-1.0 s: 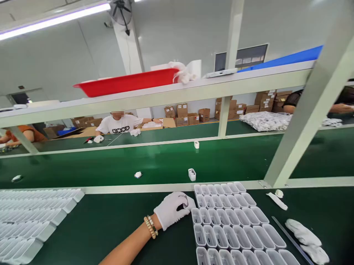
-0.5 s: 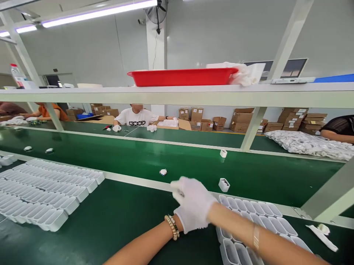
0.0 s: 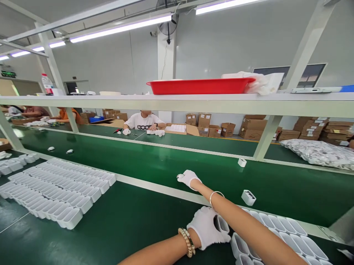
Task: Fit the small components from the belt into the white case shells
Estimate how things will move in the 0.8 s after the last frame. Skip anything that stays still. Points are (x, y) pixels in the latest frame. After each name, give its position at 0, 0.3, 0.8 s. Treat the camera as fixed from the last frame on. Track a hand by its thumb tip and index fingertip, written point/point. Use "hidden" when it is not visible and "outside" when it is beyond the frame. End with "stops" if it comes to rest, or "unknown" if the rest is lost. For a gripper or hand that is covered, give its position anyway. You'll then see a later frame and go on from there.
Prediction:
white case shell: (221, 225) (216, 209) (233, 231)
small white and black component: (180, 177) (222, 189) (275, 248)
left hand: (231, 241)/(225, 227) (223, 223)/(221, 208) (229, 239)/(242, 217)
right hand: (176, 175)/(178, 178) (214, 200)/(219, 189) outside/(246, 228)

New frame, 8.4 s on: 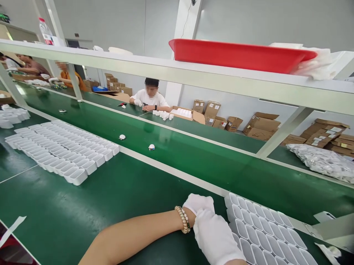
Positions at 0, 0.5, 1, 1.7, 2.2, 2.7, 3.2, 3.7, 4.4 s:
white case shell: hidden hidden hidden (256, 212) (333, 242) (324, 235) (320, 233) (342, 238) outside
small white and black component: (152, 147) (152, 147) (152, 147) (275, 215) (261, 227) (253, 224) (249, 223) (250, 222) (236, 223)

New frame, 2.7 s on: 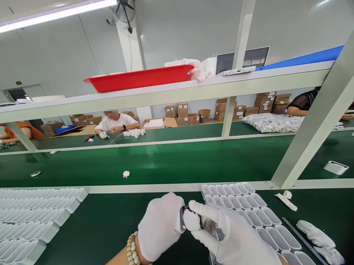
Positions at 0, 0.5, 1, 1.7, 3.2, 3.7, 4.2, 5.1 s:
white case shell: (180, 219) (183, 217) (185, 217) (193, 224) (214, 176) (218, 177) (222, 177) (222, 177)
white case shell: hidden hidden hidden hidden (218, 237) (211, 237) (193, 227) (188, 222)
small white and black component: (126, 174) (126, 174) (126, 174) (126, 174) (126, 174) (126, 174) (182, 181) (195, 223)
left hand: (177, 217)/(177, 221) (176, 216)/(177, 218) (173, 218)/(175, 221) (182, 218)/(182, 222) (198, 182)/(198, 173) (206, 249)/(206, 247) (198, 232)/(196, 240) (193, 229)/(193, 213)
right hand: (193, 228)/(184, 223) (194, 228)/(183, 215) (191, 229)/(181, 217) (188, 234)/(176, 214) (227, 172)/(220, 162) (184, 173)/(185, 171) (177, 165)/(179, 166) (207, 234)/(197, 219)

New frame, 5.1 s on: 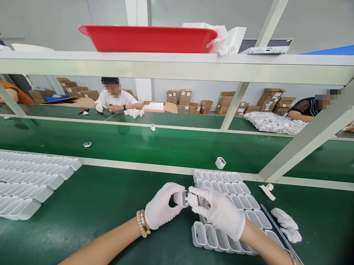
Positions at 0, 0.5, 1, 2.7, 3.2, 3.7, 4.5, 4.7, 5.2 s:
white case shell: (180, 198) (181, 199) (180, 197) (204, 161) stops
white case shell: (203, 197) (203, 197) (203, 197) (203, 197) (190, 214) (190, 207) (183, 194) (182, 195) (183, 201)
small white and black component: (87, 144) (87, 144) (87, 144) (87, 144) (87, 144) (87, 144) (151, 156) (174, 182) (187, 193)
left hand: (181, 204)/(185, 191) (182, 208)/(186, 194) (183, 205)/(183, 193) (193, 196)/(191, 181) (196, 232)/(194, 214) (195, 223)/(192, 217) (186, 207)/(184, 189) (184, 203)/(184, 189) (187, 209)/(188, 192)
right hand: (194, 209)/(186, 197) (195, 211)/(186, 201) (191, 206)/(190, 205) outside unknown

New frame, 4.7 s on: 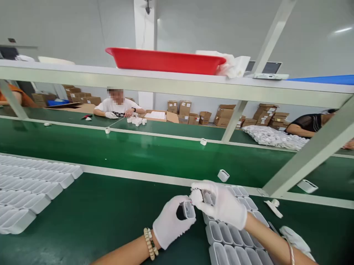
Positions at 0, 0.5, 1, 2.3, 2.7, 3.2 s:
white case shell: (189, 210) (190, 217) (190, 217) (188, 218) (193, 223) (194, 227)
small white and black component: (196, 197) (205, 217) (202, 216) (196, 217) (199, 221) (201, 225)
left hand: (191, 220)/(191, 203) (195, 226)/(196, 207) (195, 225)/(195, 208) (192, 229)/(195, 214) (196, 228)/(199, 217) (196, 226)/(200, 231)
right hand: (195, 199)/(189, 193) (204, 222)/(200, 224) (205, 229)/(198, 222) (210, 241)/(189, 220) (198, 228)/(189, 202) (198, 240)/(190, 202)

